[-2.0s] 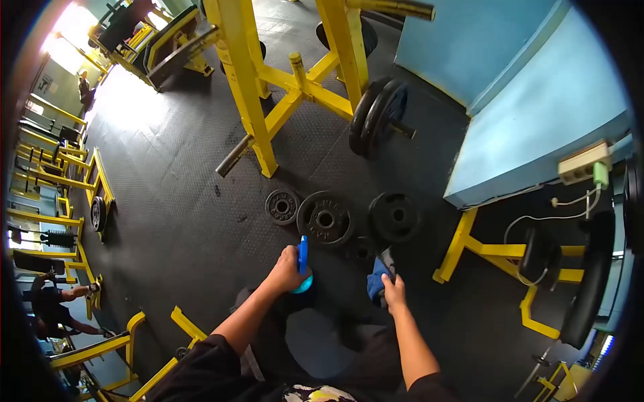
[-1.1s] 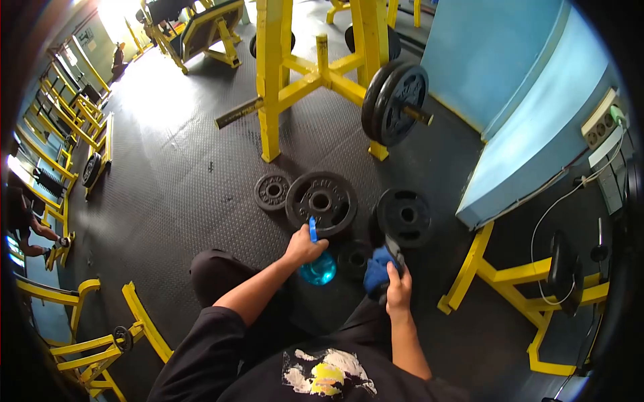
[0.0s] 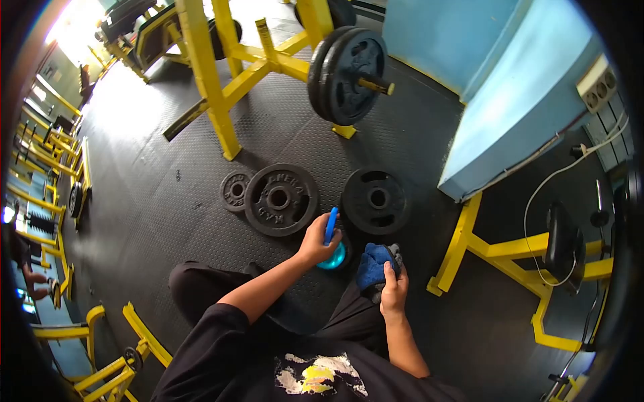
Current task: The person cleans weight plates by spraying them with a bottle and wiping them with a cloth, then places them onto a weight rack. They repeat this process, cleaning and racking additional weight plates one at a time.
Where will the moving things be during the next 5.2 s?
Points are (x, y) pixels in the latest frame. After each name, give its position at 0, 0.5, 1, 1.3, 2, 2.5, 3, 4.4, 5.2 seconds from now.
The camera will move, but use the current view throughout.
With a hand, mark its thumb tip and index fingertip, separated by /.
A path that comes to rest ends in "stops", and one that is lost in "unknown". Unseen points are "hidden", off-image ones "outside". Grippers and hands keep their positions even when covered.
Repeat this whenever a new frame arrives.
blue spray bottle: (331, 247) (383, 195) stops
blue and grey cloth: (377, 268) (412, 258) (410, 245) (359, 250) (313, 204) (283, 199) (283, 199) (295, 190) (280, 210)
left hand: (338, 233)/(336, 216) (395, 185)/(388, 168) (391, 205)/(380, 162) (341, 248)/(357, 198) (292, 248)/(286, 234) (273, 264)/(275, 251) (274, 261)/(275, 248) (246, 205)/(232, 204) (241, 196)/(231, 193)
right hand: (389, 263)/(386, 254) (423, 257)/(423, 247) (418, 243)/(416, 234) (359, 255)/(360, 237) (340, 192)/(335, 196) (282, 205)/(287, 177) (280, 235)/(269, 215) (296, 181)/(309, 168) (275, 239)/(258, 227)

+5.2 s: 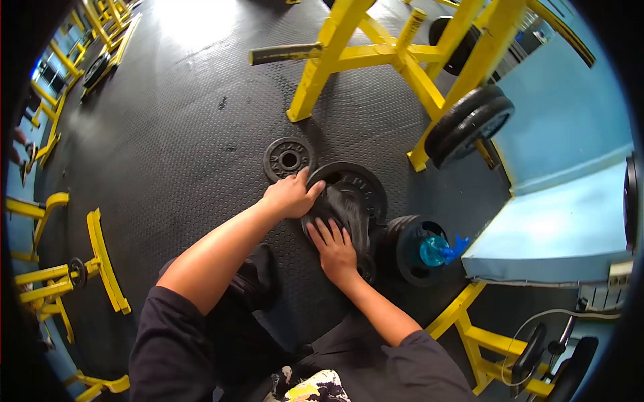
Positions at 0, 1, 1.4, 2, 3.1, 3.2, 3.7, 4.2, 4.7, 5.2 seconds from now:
blue and grey cloth: (348, 221) (360, 286) (358, 282) (459, 305) (341, 212) (337, 194) (335, 270) (315, 260) (336, 251) (363, 219)
black lettered weight plate: (345, 203) (339, 200) (355, 212) (337, 216) (318, 206) (319, 207) (323, 207) (329, 205) (351, 195) (361, 195)
left hand: (321, 185)/(301, 170) (371, 245)/(368, 231) (393, 231)/(375, 227) (366, 192)/(353, 212) (322, 165)/(336, 182) (320, 166)/(334, 179) (325, 174)/(333, 190) (342, 159)/(334, 181) (338, 151)/(342, 174) (355, 155)/(352, 181)
right hand: (324, 247)/(314, 226) (356, 277)/(356, 269) (354, 273)/(354, 265) (447, 298)/(444, 267) (325, 204)/(345, 197) (318, 191)/(343, 182) (309, 276)/(322, 244) (314, 254)/(329, 227) (322, 256)/(347, 232) (350, 210)/(364, 185)

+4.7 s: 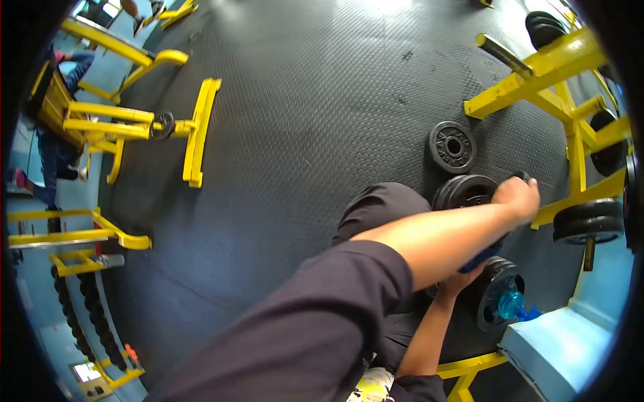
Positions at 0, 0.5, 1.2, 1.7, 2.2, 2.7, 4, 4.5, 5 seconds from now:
blue and grey cloth: (481, 257) (510, 246) (486, 237) (470, 242) (491, 229) (481, 244) stops
black lettered weight plate: (500, 216) (514, 221) (505, 227) (506, 223) (500, 202) hidden hidden hidden hidden
left hand: (532, 179)/(517, 197) (541, 191)/(521, 208) (536, 201)/(511, 208) (542, 203)/(513, 208) (513, 200)/(508, 197) (439, 152)/(417, 145) unknown
right hand: (456, 252)/(485, 246) (504, 230)/(521, 216) (492, 210)/(501, 202) (458, 255)/(480, 239) (484, 237)/(502, 228) (470, 380)/(470, 372) unknown

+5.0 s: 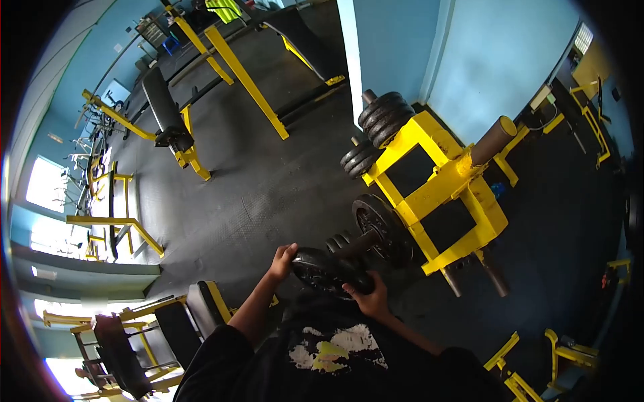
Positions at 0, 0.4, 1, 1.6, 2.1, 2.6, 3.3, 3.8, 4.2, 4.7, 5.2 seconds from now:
black lettered weight plate: (330, 272) (333, 266) (374, 231) (378, 247) (378, 247) (378, 247) (378, 247) (378, 247) (378, 247) hidden hidden
left hand: (292, 244)/(299, 256) (307, 232)/(311, 242) (365, 203)/(363, 176) (331, 218)/(329, 215) (334, 276)/(335, 272) (414, 311)/(405, 308) (536, 267)/(531, 266) (518, 278)/(511, 281) (523, 280)/(519, 284) (520, 230)/(517, 232) (510, 220)/(504, 216)
right hand: (344, 289)/(359, 277) (337, 286)/(359, 277) (380, 253)/(412, 270) (355, 314)/(369, 327) (393, 381)/(389, 379) (469, 385)/(464, 382) (506, 370)/(501, 371) (566, 274)/(566, 273) (566, 217)/(565, 213) (526, 201)/(522, 188) (497, 191)/(494, 184)

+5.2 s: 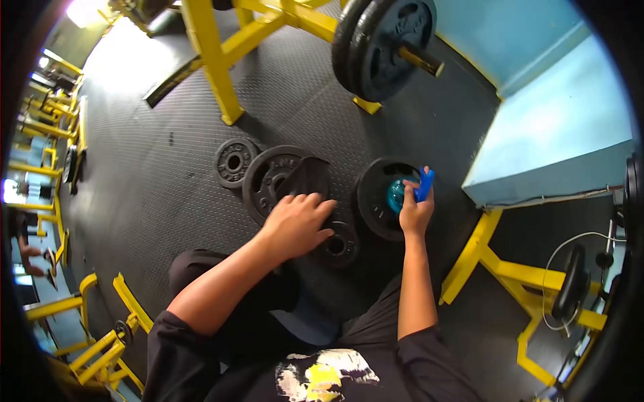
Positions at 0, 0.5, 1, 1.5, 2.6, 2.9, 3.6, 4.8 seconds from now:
blue spray bottle: (406, 193) (341, 226) (276, 229) (292, 245) (347, 238) (410, 226) (407, 220) (415, 195)
blue and grey cloth: (306, 183) (306, 183) (312, 182) (342, 231) (387, 252) (453, 269) (444, 263) (435, 261)
left hand: (328, 235)/(334, 202) (350, 238)/(343, 182) (277, 210)/(250, 187) (291, 229)/(275, 216) (350, 220)/(329, 211) (417, 212)/(395, 195) (416, 209)/(398, 190) (425, 208)/(415, 166)
right hand: (410, 185)/(426, 168) (353, 214)/(340, 192) (302, 240)/(297, 211) (358, 258)/(360, 235) (410, 246)/(392, 239) (479, 275)/(464, 260) (475, 270)/(459, 252) (465, 264)/(446, 248)

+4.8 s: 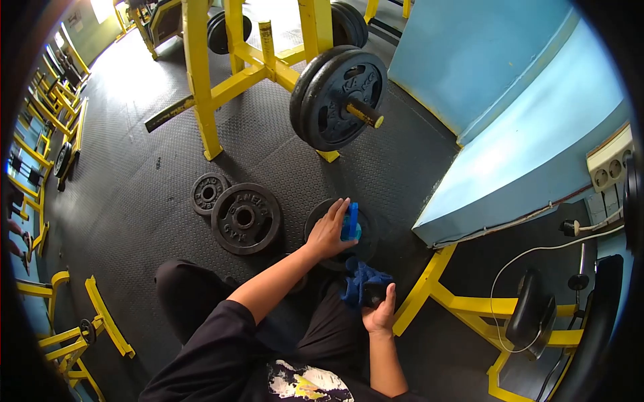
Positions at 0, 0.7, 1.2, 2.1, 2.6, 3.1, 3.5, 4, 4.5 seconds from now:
blue and grey cloth: (364, 283) (287, 264) (247, 241) (261, 225) (255, 223) (255, 233) (246, 183) (262, 205) (280, 229)
left hand: (356, 238)/(347, 203) (217, 217)/(211, 192) (198, 203)/(193, 184) (198, 201)/(194, 184) (200, 198)/(195, 186) (202, 194)/(197, 179) (198, 191)/(194, 175) (191, 193)/(185, 175) (190, 197)/(188, 181)
right hand: (390, 285)/(375, 273) (301, 251)/(296, 246) (247, 260)/(244, 236) (259, 236)/(262, 211) (214, 230)/(212, 214) (257, 248)/(250, 231) (241, 187)/(247, 177) (218, 251)/(216, 248) (276, 241)/(272, 223)

